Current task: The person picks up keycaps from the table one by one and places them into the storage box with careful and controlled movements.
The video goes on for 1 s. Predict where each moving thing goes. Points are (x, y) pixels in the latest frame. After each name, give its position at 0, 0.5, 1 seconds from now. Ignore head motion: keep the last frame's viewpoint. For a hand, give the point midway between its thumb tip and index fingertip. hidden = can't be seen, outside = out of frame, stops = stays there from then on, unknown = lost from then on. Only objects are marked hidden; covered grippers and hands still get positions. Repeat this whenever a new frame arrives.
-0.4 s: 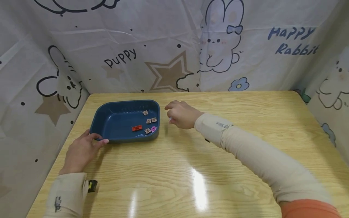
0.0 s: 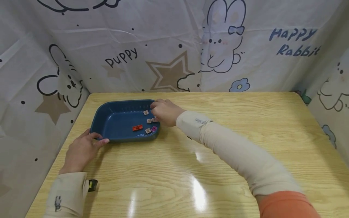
right hand: (152, 118) (145, 119) (143, 120)

